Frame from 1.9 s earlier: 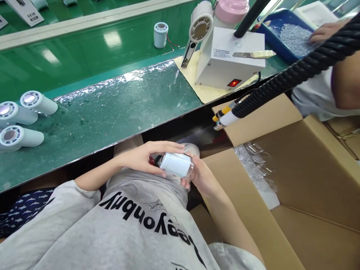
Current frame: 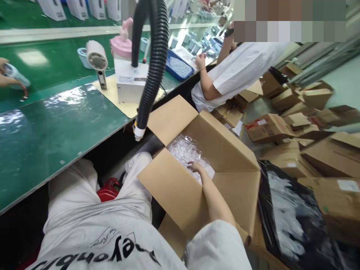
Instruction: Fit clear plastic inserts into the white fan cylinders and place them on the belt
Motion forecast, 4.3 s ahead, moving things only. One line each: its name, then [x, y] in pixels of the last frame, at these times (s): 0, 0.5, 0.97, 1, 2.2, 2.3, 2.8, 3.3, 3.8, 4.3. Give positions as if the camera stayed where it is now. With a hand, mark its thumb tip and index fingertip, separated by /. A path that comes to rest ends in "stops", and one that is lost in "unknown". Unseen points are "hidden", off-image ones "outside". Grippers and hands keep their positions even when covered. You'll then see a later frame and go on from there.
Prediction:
white fan cylinder: [16, 123] outside stops
white fan cylinder: outside outside outside outside [87, 184] [87, 185] [86, 191] [89, 191] [96, 191] [97, 191]
clear plastic insert: hidden hidden [121, 170] [117, 176] [108, 179] [107, 181] [105, 185] [105, 186] [110, 188] [109, 187]

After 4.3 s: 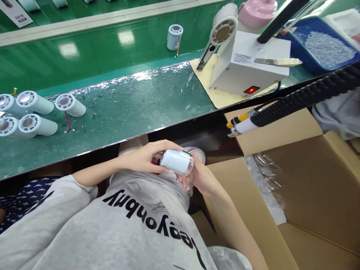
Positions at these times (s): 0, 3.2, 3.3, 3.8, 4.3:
white fan cylinder: [176, 161] [139, 38] stops
white fan cylinder: [70, 105] [140, 136] [150, 146] [160, 148] [168, 150]
left hand: [171, 173]/[185, 151] [144, 122]/[148, 140] [157, 133]/[157, 146] [166, 148]/[170, 147] [168, 164]/[177, 142]
right hand: [189, 150]/[176, 169] [181, 162]/[175, 148] [176, 154]/[168, 142] [172, 157]/[168, 155] [182, 147]/[185, 157]

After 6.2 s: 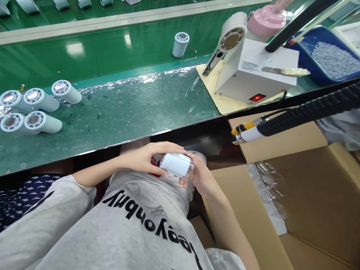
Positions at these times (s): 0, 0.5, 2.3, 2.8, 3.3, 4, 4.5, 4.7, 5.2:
white fan cylinder: [175, 164] [176, 162] [155, 41] stops
white fan cylinder: [66, 92] [66, 92] [66, 92] [66, 92] [129, 123] [166, 150] [169, 156] [170, 154] [171, 158]
clear plastic insert: hidden hidden hidden hidden [210, 165] [178, 154] [179, 157] [180, 158] [182, 162]
left hand: [168, 179]/[188, 154] [170, 174]/[185, 151] [145, 42]/[126, 41] [79, 95]/[55, 94] [130, 106]/[137, 122] [173, 162]/[175, 145] [167, 168]/[179, 148] [168, 165]/[177, 144] [166, 175]/[183, 146]
right hand: [189, 154]/[178, 159] [190, 152]/[175, 169] [266, 145]/[260, 144] unknown

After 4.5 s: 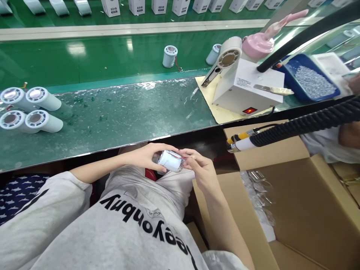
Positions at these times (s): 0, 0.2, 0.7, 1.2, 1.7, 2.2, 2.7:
white fan cylinder: [170, 160] [170, 159] [172, 163] [175, 167] stops
clear plastic insert: [178, 162] [180, 164] [182, 167] [185, 171] stops
left hand: [167, 173]/[179, 153] [168, 169]/[177, 149] [166, 180]/[183, 152] [168, 183]/[186, 159] [168, 182]/[186, 160] [168, 182]/[186, 161] [168, 180]/[183, 161]
right hand: [181, 160]/[180, 164] [173, 173]/[175, 160] [177, 177]/[180, 161] [184, 177]/[183, 161] [189, 169]/[182, 162] [190, 160]/[180, 167] [187, 158]/[171, 176]

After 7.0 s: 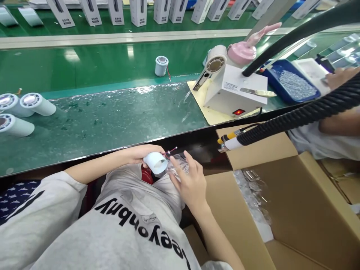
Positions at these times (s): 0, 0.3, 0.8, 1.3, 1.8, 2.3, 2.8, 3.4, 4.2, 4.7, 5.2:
white fan cylinder: [156, 163] [156, 167] [157, 164] [166, 165] [168, 167] [168, 170] [184, 161] [207, 154] [184, 162] [168, 157] [165, 158]
clear plastic insert: [178, 167] [179, 163] [173, 163] [174, 167] [176, 170] [178, 173] [191, 166] [209, 160] hidden hidden hidden
left hand: [167, 152]/[165, 158] [168, 158]/[165, 163] [164, 162]/[165, 162] [163, 178]/[176, 159] [163, 180]/[177, 155] [162, 183]/[180, 161] [180, 169]/[188, 148] [214, 154]/[212, 145] [185, 154]/[186, 158] [165, 148]/[170, 154] unknown
right hand: [173, 168]/[170, 156] [174, 163]/[173, 154] [165, 167]/[165, 167] [177, 160]/[178, 170] [170, 179]/[172, 165] [172, 183]/[176, 164] [189, 172]/[191, 160] [211, 163]/[208, 156] outside [309, 233]/[305, 231] [231, 177]/[233, 176]

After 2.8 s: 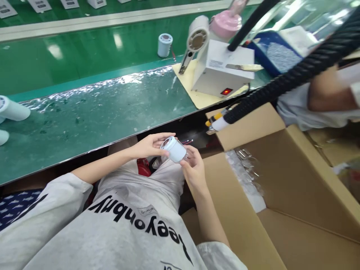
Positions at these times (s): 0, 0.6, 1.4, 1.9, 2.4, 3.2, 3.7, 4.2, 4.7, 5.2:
white fan cylinder: [174, 149] [197, 139] [170, 148] [155, 147] [153, 149] [151, 152] [158, 153] [158, 155] [158, 158] [158, 159]
clear plastic insert: [181, 153] [200, 146] hidden hidden hidden hidden hidden hidden hidden hidden
clear plastic insert: hidden hidden hidden hidden hidden [168, 146] [167, 152] [167, 158] stops
left hand: [170, 158]/[178, 135] [203, 138]/[202, 129] [177, 143]/[178, 146] [156, 140]/[162, 145] unknown
right hand: [179, 160]/[182, 148] [202, 147]/[200, 141] outside [296, 199]/[293, 197] [224, 158]/[227, 157] [168, 154]/[160, 150] [167, 147]/[168, 156] [162, 169]/[164, 152] [164, 166]/[166, 150] [168, 157]/[167, 152]

